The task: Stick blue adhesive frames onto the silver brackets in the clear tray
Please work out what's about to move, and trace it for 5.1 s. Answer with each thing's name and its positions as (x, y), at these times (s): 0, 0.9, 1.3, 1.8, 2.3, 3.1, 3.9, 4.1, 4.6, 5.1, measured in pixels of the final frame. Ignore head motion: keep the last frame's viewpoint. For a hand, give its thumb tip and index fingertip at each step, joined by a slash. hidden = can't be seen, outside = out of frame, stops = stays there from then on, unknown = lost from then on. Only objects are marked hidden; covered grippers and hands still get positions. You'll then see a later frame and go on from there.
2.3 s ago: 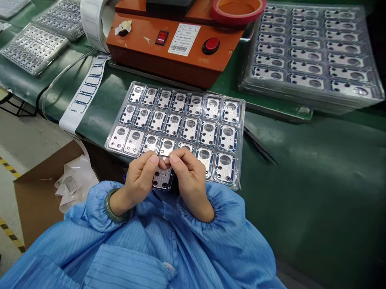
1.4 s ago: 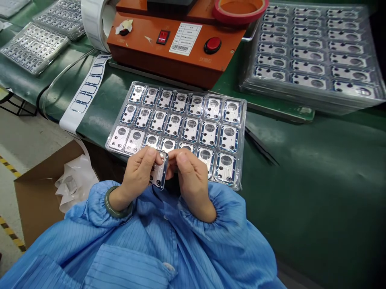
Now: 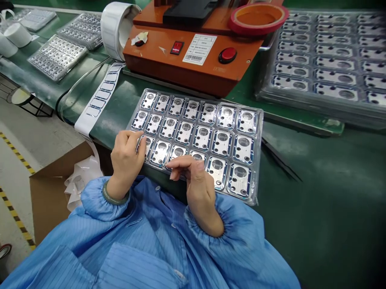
blue adhesive frame: (92, 112) (92, 112) (87, 140) (88, 142) (75, 152) (142, 160) (120, 139) (117, 138) (121, 134) (123, 132)
white backing strip: (100, 98) (100, 98) (101, 99) (103, 105) (99, 106) (99, 97) stops
right hand: (199, 161)/(169, 167) (191, 160)/(168, 164) (176, 163)/(163, 168) (173, 164)/(162, 170) (171, 164)/(161, 171) (157, 166)/(157, 171) (138, 150)/(138, 157) (134, 149)/(134, 156) (134, 146)/(133, 151) (134, 146)/(134, 151)

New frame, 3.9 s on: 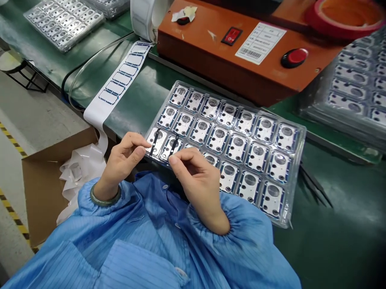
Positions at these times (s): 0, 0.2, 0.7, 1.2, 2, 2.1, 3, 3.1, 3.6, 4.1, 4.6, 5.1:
silver bracket: (156, 142) (156, 142) (156, 142) (156, 142) (156, 142) (156, 142) (156, 142) (156, 142) (157, 140) (165, 140) (214, 150) (218, 160)
blue adhesive frame: (163, 146) (157, 143) (154, 134) (156, 131) (156, 132) (156, 132) (155, 135) (155, 135) (157, 136) (170, 140) (234, 156) (242, 169)
left hand: (144, 149)/(149, 147) (147, 150)/(146, 151) (150, 143)/(146, 145) (151, 143)/(147, 145) (151, 143)/(147, 145) (151, 143)/(147, 145) (150, 145)/(147, 145) (149, 145)/(147, 145) (145, 147)/(147, 145) (152, 151)/(154, 147) (184, 159)/(189, 140) (209, 168)/(201, 162)
right hand: (172, 157)/(172, 166) (167, 154)/(166, 163) (161, 148)/(159, 154) (160, 148)/(160, 154) (160, 148)/(159, 154) (160, 148)/(159, 154) (160, 150)/(158, 154) (159, 151)/(158, 155) (157, 152)/(160, 154) (170, 155)/(172, 154) (210, 169)/(215, 166) (213, 176)/(218, 174)

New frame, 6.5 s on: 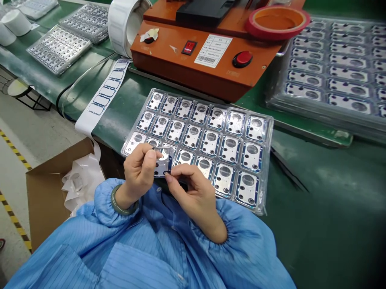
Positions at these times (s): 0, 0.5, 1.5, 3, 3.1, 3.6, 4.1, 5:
silver bracket: (162, 162) (162, 162) (164, 163) (183, 186) (183, 186) (185, 184) (177, 179) (176, 179)
blue adhesive frame: (163, 162) (162, 162) (165, 163) (183, 186) (183, 186) (185, 184) (177, 179) (176, 179)
left hand: (151, 151)/(160, 158) (150, 149)/(159, 158) (154, 149)/(161, 161) (178, 171)/(175, 185) (178, 170)/(176, 185) (177, 169)/(182, 178) (176, 164)/(174, 164) (163, 164)/(170, 165)
right hand: (168, 176)/(171, 177) (173, 175)/(170, 175) (175, 172)/(174, 184) (191, 171)/(184, 180) (191, 169)/(184, 179) (190, 171)/(186, 176) (179, 171)/(180, 175) (178, 171)/(179, 175)

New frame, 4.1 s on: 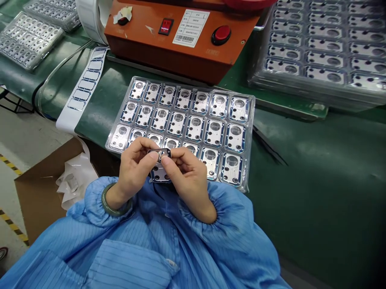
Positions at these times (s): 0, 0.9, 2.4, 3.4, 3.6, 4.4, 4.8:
silver bracket: (160, 166) (160, 167) (154, 157) (147, 148) (122, 129) (120, 138) (119, 138)
blue adhesive frame: (160, 166) (160, 167) (154, 157) (147, 148) (122, 129) (120, 138) (119, 138)
left hand: (157, 152)/(157, 152) (145, 153)/(153, 153) (142, 147)/(146, 153) (132, 140)/(137, 143) (114, 127)/(116, 119) (116, 131)/(119, 124) (121, 135)/(121, 129)
right hand: (162, 158)/(164, 163) (161, 158)/(163, 163) (166, 153)/(162, 160) (161, 162)/(162, 162) (168, 157)/(166, 157) (189, 154)/(185, 153) (264, 152)/(258, 150)

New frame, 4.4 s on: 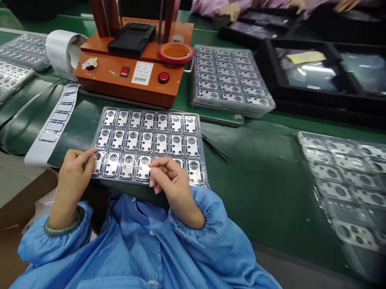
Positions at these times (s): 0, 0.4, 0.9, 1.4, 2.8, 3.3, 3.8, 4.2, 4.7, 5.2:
silver bracket: (112, 165) (112, 165) (112, 165) (111, 166) (211, 159) (218, 117) (211, 80) (206, 55) stops
silver bracket: (97, 163) (96, 163) (96, 163) (95, 164) (193, 151) (205, 109) (206, 71) (206, 48) stops
blue adhesive frame: (97, 163) (96, 163) (96, 163) (95, 164) (201, 152) (213, 109) hidden hidden hidden hidden
clear tray of brackets: (148, 144) (148, 144) (147, 145) (147, 146) (275, 155) (272, 124) (257, 96) (233, 74) stops
right hand: (154, 167)/(152, 167) (208, 156)/(206, 154) (204, 157)/(199, 158) (207, 154)/(208, 150) (347, 173)/(352, 158) (354, 142)/(354, 141) (295, 115)/(288, 111) (247, 105)/(235, 115) (206, 104)/(204, 97) (208, 99)/(204, 96)

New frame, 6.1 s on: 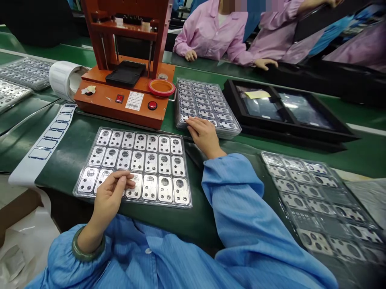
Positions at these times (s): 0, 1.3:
right hand: (189, 127)/(185, 121) (218, 129)/(215, 128)

